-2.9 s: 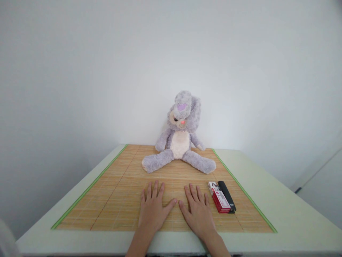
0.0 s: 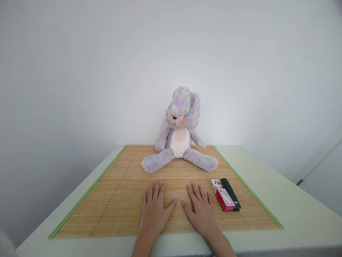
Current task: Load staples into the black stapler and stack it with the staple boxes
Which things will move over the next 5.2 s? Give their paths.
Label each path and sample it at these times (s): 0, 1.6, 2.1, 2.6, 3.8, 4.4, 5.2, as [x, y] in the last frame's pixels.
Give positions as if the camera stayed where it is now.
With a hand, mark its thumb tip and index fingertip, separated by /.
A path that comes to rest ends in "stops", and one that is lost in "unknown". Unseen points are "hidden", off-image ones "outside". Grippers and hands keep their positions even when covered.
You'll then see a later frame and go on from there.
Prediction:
black stapler: [231, 193] [228, 191] [196, 192] [189, 192] [198, 188] [199, 189] [205, 193]
red and white staple box: hidden hidden hidden hidden [172, 205] [172, 205] [188, 217]
red and white staple box: [226, 198] [223, 195] [190, 196] [181, 198] [158, 187] stops
small white box with black print: [216, 184] [215, 183] [187, 184] [178, 184] [181, 185] stops
left hand: [174, 200]/[164, 185] [232, 200]/[215, 184] [194, 197]/[187, 184] [186, 201]/[178, 186] [157, 191]/[156, 185] [158, 215]/[156, 202] [187, 222]/[193, 209]
right hand: [185, 202]/[189, 186] [231, 194]/[228, 187] [198, 197]/[196, 188] [189, 197]/[192, 185] [205, 196]/[206, 193] [206, 196]/[207, 193] [212, 201]/[212, 199]

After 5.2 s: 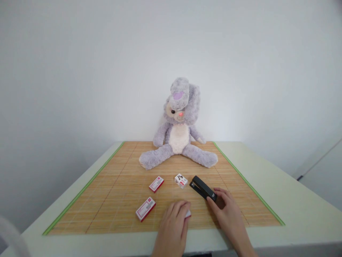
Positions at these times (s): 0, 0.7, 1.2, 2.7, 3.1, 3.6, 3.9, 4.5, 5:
black stapler: [204, 189] [180, 196] [177, 193] [189, 196] stops
left hand: [185, 218]/[191, 205] [185, 221]/[178, 200] [180, 225]/[177, 204] [176, 223]/[173, 206] [180, 224]/[180, 213] [182, 224]/[182, 211] [177, 224]/[178, 212] [176, 228]/[178, 219] [173, 224]/[174, 207]
right hand: [211, 197]/[211, 195] [191, 200]/[189, 194] [173, 202]/[171, 190] [229, 199]/[226, 186] [205, 216]/[199, 217] [196, 215]/[195, 220] [197, 213]/[199, 218] [196, 209]/[197, 221] [197, 203]/[198, 209]

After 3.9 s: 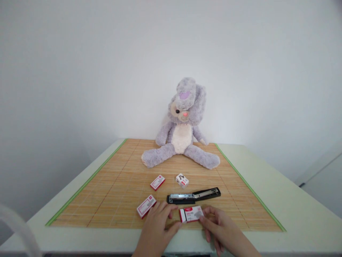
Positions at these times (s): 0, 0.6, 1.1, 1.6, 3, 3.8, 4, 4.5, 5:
red and white staple box: [191, 214] [188, 216] [188, 215] [178, 216] [177, 216] [176, 216] [185, 215] [183, 216] [180, 216]
left hand: [178, 224]/[179, 212] [176, 227]/[179, 218] [174, 223]/[175, 207] [176, 224]/[175, 203] [175, 225]/[176, 212] [177, 224]/[177, 215] [177, 224]/[176, 214] [178, 226]/[179, 212] [179, 225]/[177, 207]
right hand: [198, 214]/[199, 220] [197, 210]/[198, 222] [199, 204]/[199, 210] [179, 195]/[177, 204] [177, 203]/[175, 207] [183, 217]/[179, 218] [193, 220]/[188, 210] [194, 225]/[189, 214] [198, 215]/[194, 197]

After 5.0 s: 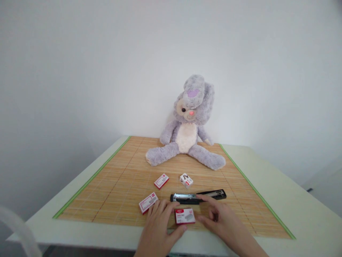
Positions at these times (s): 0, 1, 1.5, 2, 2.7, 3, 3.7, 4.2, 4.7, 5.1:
black stapler: [197, 197] [188, 196] [181, 194] [187, 197] [191, 197] [192, 197] [194, 196] [195, 197] [196, 196] [201, 194]
red and white staple box: [185, 216] [185, 216] [185, 216] [177, 219] [153, 211] [160, 204] [138, 196] [134, 196] stops
red and white staple box: [161, 181] [161, 181] [161, 181] [161, 181] [161, 181] [161, 181] [134, 177] stops
red and white staple box: [149, 202] [149, 202] [149, 202] [149, 202] [147, 201] [156, 196] [132, 192] [127, 192] [123, 194] [123, 194]
left hand: [183, 226]/[181, 207] [183, 223]/[180, 202] [184, 227]/[182, 204] [173, 227]/[175, 215] [151, 214]/[144, 193] [161, 208]/[157, 185] [140, 197]/[132, 186] [136, 196]/[128, 185] [161, 182]/[161, 173] [185, 176]/[186, 176]
right hand: [203, 217]/[199, 197] [202, 190]/[200, 182] [182, 199]/[178, 194] [192, 199]/[193, 199] [193, 200]/[196, 201] [193, 200]/[195, 200] [194, 200]/[196, 200] [195, 200]/[196, 200] [196, 199]/[198, 199] [200, 196]/[202, 198]

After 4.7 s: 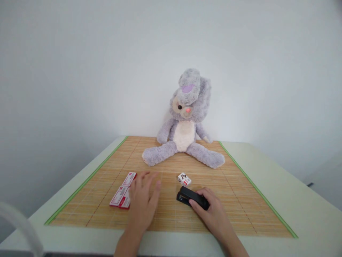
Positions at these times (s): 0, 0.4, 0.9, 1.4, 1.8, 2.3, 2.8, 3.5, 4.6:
black stapler: [192, 198] [198, 196] [198, 195] [197, 196] [173, 198] [137, 196] [136, 195] stops
small white box with black print: [184, 179] [183, 179] [151, 178] [139, 179] [138, 180] [134, 179] stops
left hand: [157, 183]/[157, 174] [183, 177]/[184, 176] [150, 174]/[146, 176] [136, 177]/[129, 177] [136, 179]/[129, 179] [133, 179]/[127, 180] [132, 179]/[124, 179] [132, 178]/[124, 179] [127, 176]/[122, 178]
right hand: [194, 200]/[196, 200] [198, 197]/[201, 198] [197, 196]/[199, 199] [195, 198]/[196, 198] [175, 220]/[170, 207] [141, 217]/[139, 199] [137, 216]/[137, 196] stops

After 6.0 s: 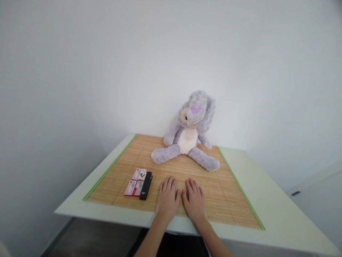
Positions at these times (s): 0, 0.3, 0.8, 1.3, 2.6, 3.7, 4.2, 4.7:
black stapler: [146, 186] [146, 186] [146, 186] [146, 186] [147, 186] [175, 181] [173, 179] [179, 180]
left hand: [178, 191]/[177, 180] [178, 191]/[178, 180] [179, 192]/[178, 181] [179, 195]/[180, 183] [150, 192]/[146, 184] [174, 194]/[174, 183] [176, 196]/[176, 187] [176, 195]/[176, 182]
right hand: [186, 192]/[187, 181] [186, 192]/[186, 181] [187, 193]/[186, 182] [188, 193]/[186, 182] [189, 192]/[186, 184] [190, 190]/[188, 184] [170, 183]/[170, 174] [187, 176]/[187, 170]

